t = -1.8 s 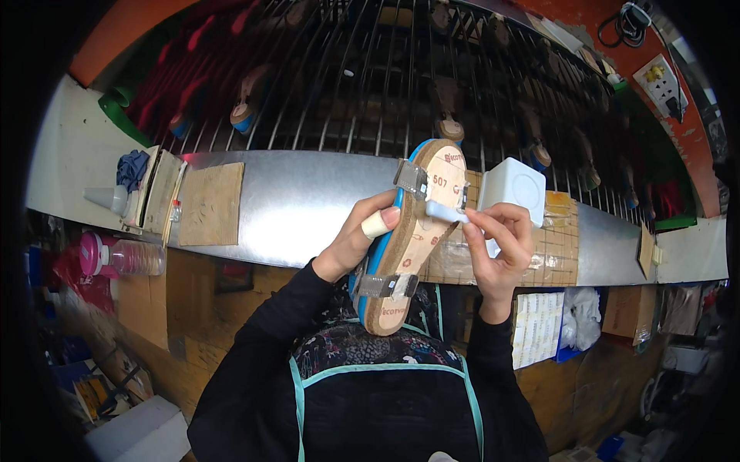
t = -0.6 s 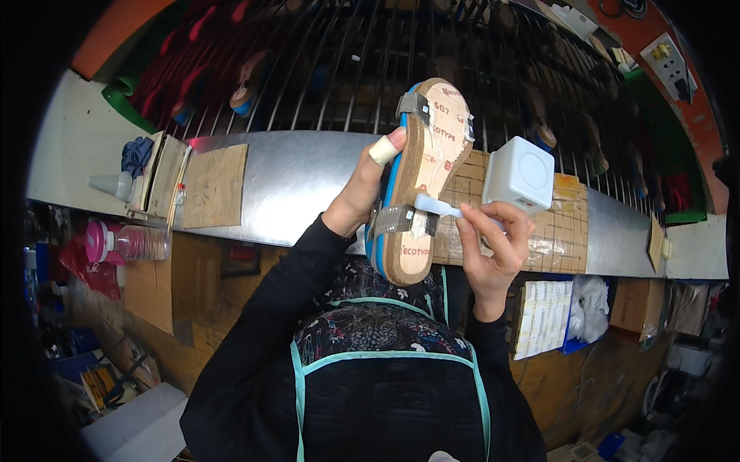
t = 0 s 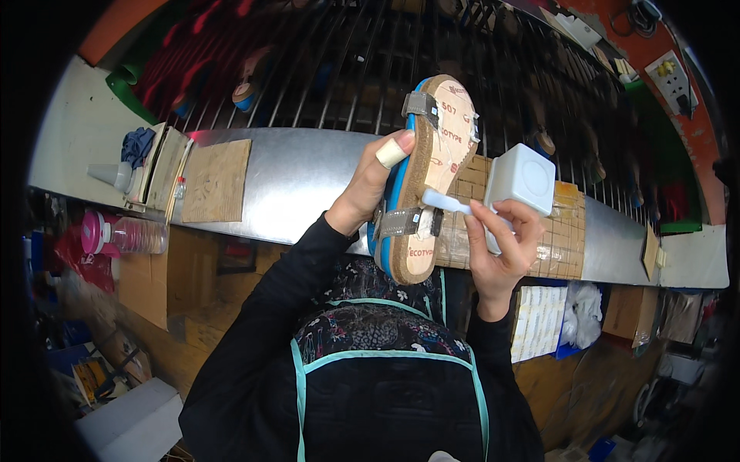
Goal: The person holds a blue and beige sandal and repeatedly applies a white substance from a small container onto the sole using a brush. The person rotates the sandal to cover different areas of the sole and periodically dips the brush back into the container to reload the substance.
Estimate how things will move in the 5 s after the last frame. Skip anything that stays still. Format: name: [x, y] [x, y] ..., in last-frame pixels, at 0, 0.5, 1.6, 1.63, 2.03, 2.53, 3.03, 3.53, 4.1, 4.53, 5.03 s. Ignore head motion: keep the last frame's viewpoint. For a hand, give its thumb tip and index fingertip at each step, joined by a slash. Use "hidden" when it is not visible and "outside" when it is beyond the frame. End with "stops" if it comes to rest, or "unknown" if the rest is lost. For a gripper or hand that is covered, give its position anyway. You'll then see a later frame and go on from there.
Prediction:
cork sandal on blue last: [424, 179] [416, 175] [371, 157] [370, 159] [377, 154] [409, 167] [417, 179] [409, 184] [380, 183] [331, 97] [319, 73]
small white brush: [456, 207] [442, 228] [414, 246] [413, 248] [435, 233] [416, 263] [424, 251] [420, 269] [434, 181] [467, 211] [452, 113]
left hand: [406, 131]/[439, 144] [397, 125]/[432, 136] [341, 135]/[369, 126] [341, 133]/[370, 126] [342, 105]/[387, 104] [387, 109]/[425, 119] [396, 122]/[438, 134] [384, 127]/[435, 141] [343, 147]/[386, 151] [303, 89]/[338, 95] [293, 100]/[303, 110]
right hand: [467, 218]/[474, 202] [448, 239]/[454, 224] [426, 253]/[430, 239] [427, 251]/[433, 236] [432, 251]/[442, 235] [427, 261]/[427, 249] [431, 260]/[434, 247] [426, 269]/[428, 255] [440, 194]/[447, 180] [467, 219]/[471, 210] [444, 129]/[450, 137]

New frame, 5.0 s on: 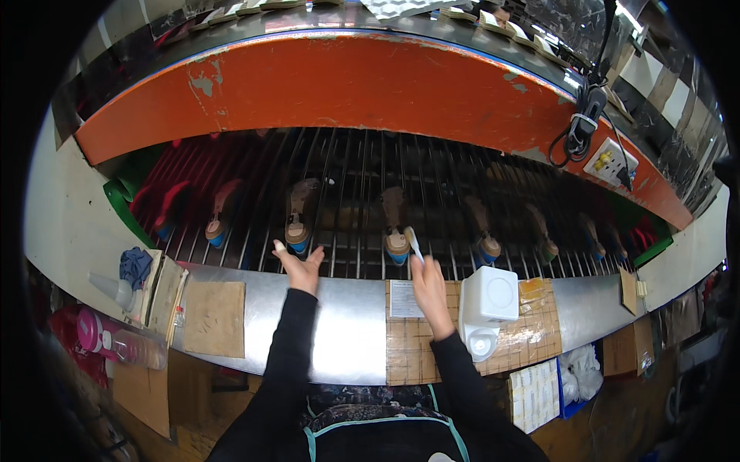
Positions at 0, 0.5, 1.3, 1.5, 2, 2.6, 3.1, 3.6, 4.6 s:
cork sandal on blue last: [395, 225] [401, 253] [352, 361] [345, 362] [390, 361] [413, 352] [405, 356] [406, 357] [413, 346]
small white brush: [415, 246] [434, 220] [494, 352] [491, 348] [488, 352] [444, 323] [448, 305] [453, 315] [448, 339]
left hand: [274, 241]/[283, 247] [337, 253]/[340, 245] [350, 404]/[325, 304] [329, 396]/[315, 307] [366, 346]/[379, 316] [406, 342]/[401, 332] [409, 347]/[404, 340] [412, 344]/[406, 338] [412, 335]/[405, 329]
right hand: [410, 262]/[417, 267] [407, 247]/[430, 244] [502, 361]/[504, 360] [501, 355]/[504, 355] [494, 359]/[490, 362] [453, 336]/[459, 324] [458, 316]/[464, 305] [462, 324]/[467, 312] [458, 349]/[462, 338]

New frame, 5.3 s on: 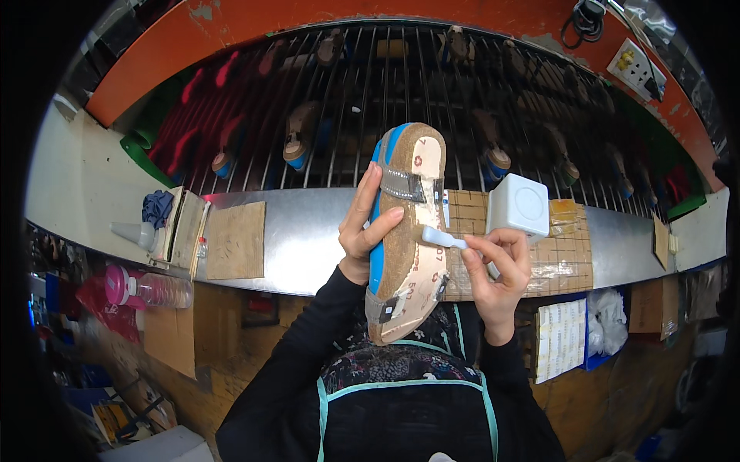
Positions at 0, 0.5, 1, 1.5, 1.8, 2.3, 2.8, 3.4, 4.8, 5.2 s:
cork sandal on blue last: [407, 233] [420, 220] [426, 210] [402, 217] [399, 218] [395, 214] [399, 209] [426, 208] [421, 248] [359, 243]
small white brush: [452, 241] [459, 264] [483, 210] [451, 269] [446, 252] [452, 272] [455, 276] [475, 278] [475, 298] [529, 274]
left hand: [417, 227]/[402, 211] [433, 215]/[415, 187] [438, 202]/[415, 167] [411, 208]/[391, 179] [410, 211]/[392, 183] [399, 201]/[385, 177] [403, 196]/[390, 173] [427, 193]/[410, 164] [423, 237]/[431, 192] [289, 238]/[354, 191]
right hand: [461, 254]/[466, 239] [460, 271]/[471, 259] [488, 234]/[496, 222] [459, 280]/[462, 266] [458, 265]/[461, 252] [459, 277]/[461, 266] [466, 279]/[475, 266] [480, 289]/[491, 280] [485, 296]/[496, 287] [537, 285]/[540, 282]

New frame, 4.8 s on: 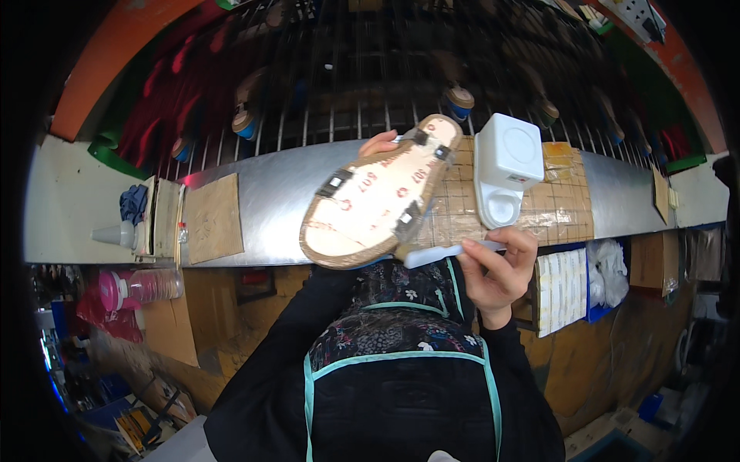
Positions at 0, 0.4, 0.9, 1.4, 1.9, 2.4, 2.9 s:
cork sandal on blue last: [379, 199] [316, 201] [313, 208] [399, 192] [395, 205] [392, 208] [402, 211]
small white brush: [446, 252] [516, 222] [514, 228] [441, 197] [421, 167] [429, 183] [443, 173]
left hand: [376, 186]/[388, 136] [240, 207]/[306, 147] [275, 185]/[340, 161] [355, 175]/[400, 164] [373, 219]/[387, 188] [363, 197]/[395, 178] [380, 195]/[406, 180]
right hand: [459, 248]/[469, 238] [526, 234]/[529, 230] [525, 233]/[523, 236] [458, 209]/[464, 194] [438, 184]/[442, 168] [442, 194]/[446, 178] [459, 187]/[464, 170]

